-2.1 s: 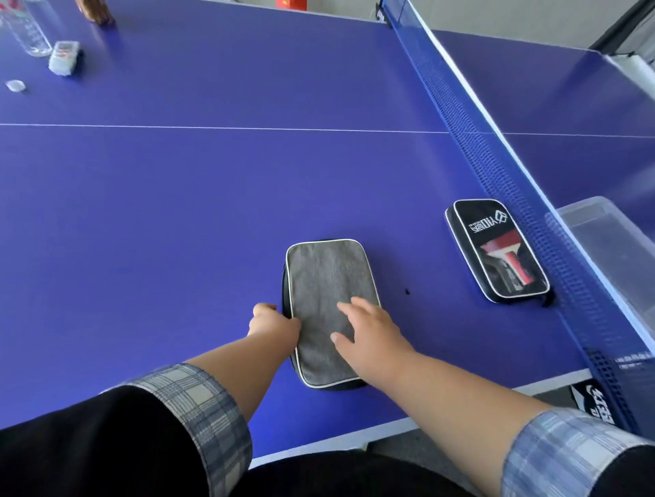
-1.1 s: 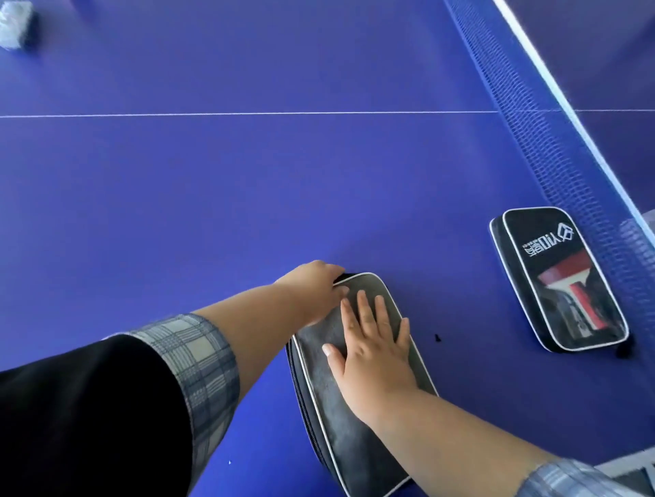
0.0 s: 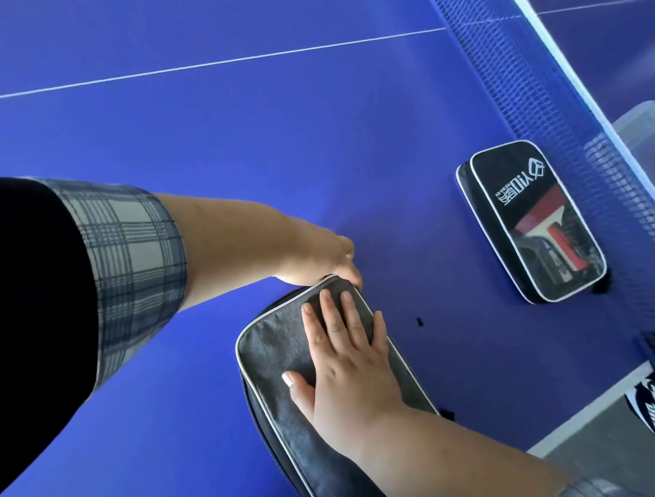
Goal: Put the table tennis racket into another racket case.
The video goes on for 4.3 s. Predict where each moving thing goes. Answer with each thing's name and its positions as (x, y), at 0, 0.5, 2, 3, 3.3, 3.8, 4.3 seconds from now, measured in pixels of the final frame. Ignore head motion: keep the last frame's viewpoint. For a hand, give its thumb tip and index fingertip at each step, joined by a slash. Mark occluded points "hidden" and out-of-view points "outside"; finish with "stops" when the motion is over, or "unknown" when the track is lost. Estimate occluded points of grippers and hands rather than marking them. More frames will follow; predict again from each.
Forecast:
gray zippered racket case: (343, 395) (341, 393) (326, 391) (272, 390) (274, 395) (269, 402) (285, 384)
left hand: (326, 260)/(356, 266) (327, 255)/(324, 264) (257, 460)/(257, 465) outside outside outside (335, 492)/outside
right hand: (290, 374)/(312, 311) (290, 372)/(312, 309) (255, 361)/(304, 279) (203, 433)/(186, 365) (196, 424)/(184, 356) (217, 455)/(183, 383) (273, 436)/(222, 379)

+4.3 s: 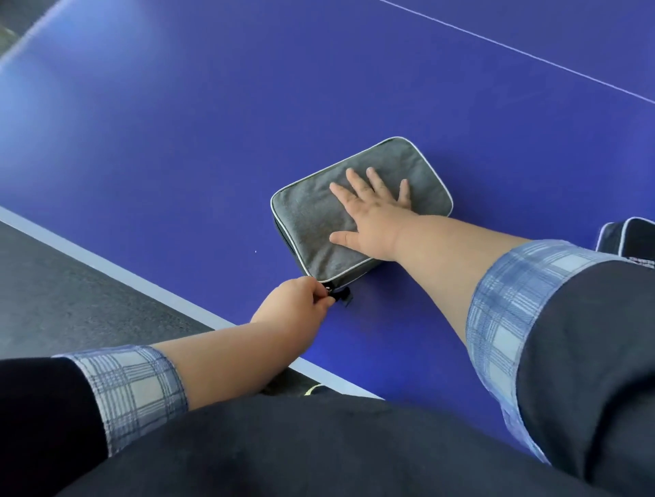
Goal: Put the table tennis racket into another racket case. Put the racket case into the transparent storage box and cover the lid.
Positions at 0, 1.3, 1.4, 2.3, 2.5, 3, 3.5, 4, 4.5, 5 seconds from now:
gray zippered racket case: (361, 210) (561, 304) (600, 321) outside outside outside (654, 323) outside hidden hidden
black racket case with clear window: (629, 244) (629, 244) (629, 244) (629, 244) (628, 258) (626, 293) (624, 327) outside hidden hidden
left hand: (331, 293)/(324, 300) (493, 203)/(545, 190) (546, 214)/(587, 202) outside outside/(648, 228) outside/(654, 241) outside/(599, 235) outside unknown
right hand: (329, 233)/(332, 183) (596, 373)/(571, 369) (634, 394)/(603, 391) outside (631, 402)/outside outside/(648, 386) outside outside unknown

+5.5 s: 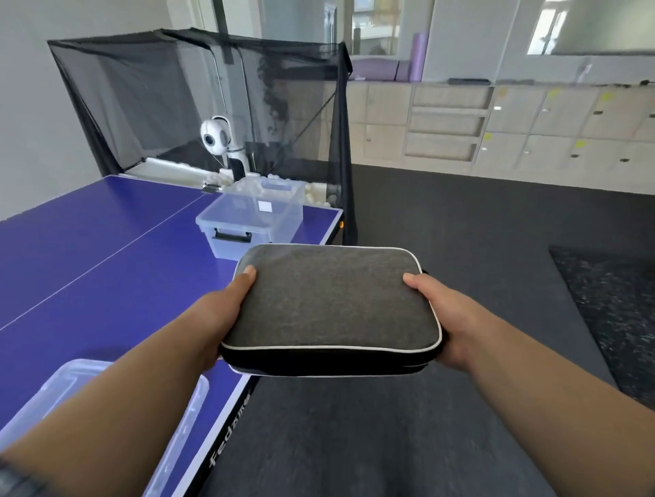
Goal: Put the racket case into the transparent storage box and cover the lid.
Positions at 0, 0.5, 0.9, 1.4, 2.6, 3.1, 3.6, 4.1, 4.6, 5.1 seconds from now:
gray zippered racket case: (331, 301) (326, 212) (279, 180) (256, 186) (262, 225) stops
black racket case with clear window: (329, 336) (331, 228) hidden hidden hidden hidden hidden hidden hidden hidden
transparent plastic lid: (102, 430) (102, 430) (102, 430) (102, 430) (102, 430) (102, 430) (102, 430) (102, 434) (105, 386) (125, 263)
left hand: (254, 264)/(257, 299) (278, 190)/(279, 225) (237, 171)/(242, 201) (230, 192)/(235, 208) (243, 236)/(244, 247) (229, 207)/(219, 210) (151, 398)/(121, 419) outside (112, 448)/(123, 449) (165, 259)/(167, 264)
right hand: (401, 280)/(388, 290) (362, 194)/(357, 202) (303, 165)/(302, 171) (261, 167)/(262, 174) (265, 207)/(265, 213) (228, 188)/(219, 187) (171, 302)/(167, 309) (186, 372)/(193, 376) (169, 325)/(159, 326) (174, 255)/(189, 245)

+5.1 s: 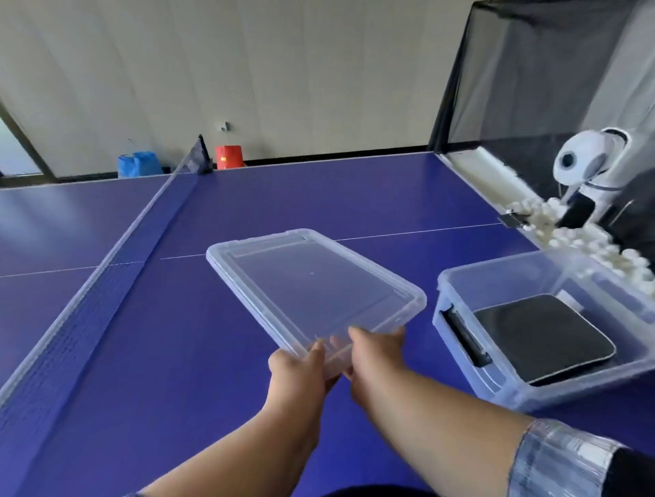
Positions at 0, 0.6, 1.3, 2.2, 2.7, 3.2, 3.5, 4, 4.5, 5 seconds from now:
transparent plastic lid: (315, 291) (450, 288) (547, 318) (527, 312) (521, 311) (532, 305) (545, 304) (541, 309) (538, 313) (560, 308)
left hand: (323, 345)/(327, 345) (363, 280)/(325, 287) (509, 352)/(521, 349) (569, 303)/(550, 274) (597, 257)/(574, 238) (605, 259)/(573, 240) (605, 275)/(586, 257) (605, 290)/(596, 259) (611, 295)/(609, 265) (525, 302)/(509, 272)
right hand: (352, 330)/(387, 322) (571, 303)/(566, 280) (649, 287)/(635, 275) (623, 280)/(611, 266) (620, 283)/(610, 265) (618, 287)/(620, 291) (624, 287)/(623, 283) (617, 293)/(614, 269) (618, 296)/(619, 263) (554, 302)/(542, 277)

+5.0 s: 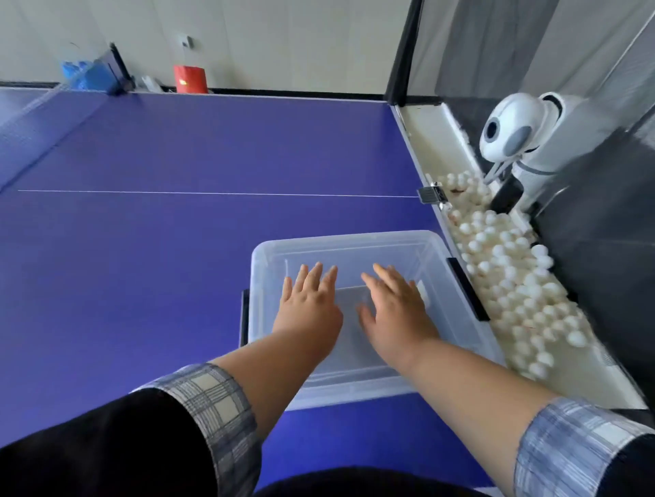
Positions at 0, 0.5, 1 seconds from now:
transparent plastic lid: (366, 313) (358, 311) (349, 305)
left hand: (331, 299)/(329, 261) (249, 328)/(252, 329) (259, 317)/(238, 298)
right hand: (358, 304)/(363, 272) (235, 320)/(256, 289) (235, 301)/(253, 275)

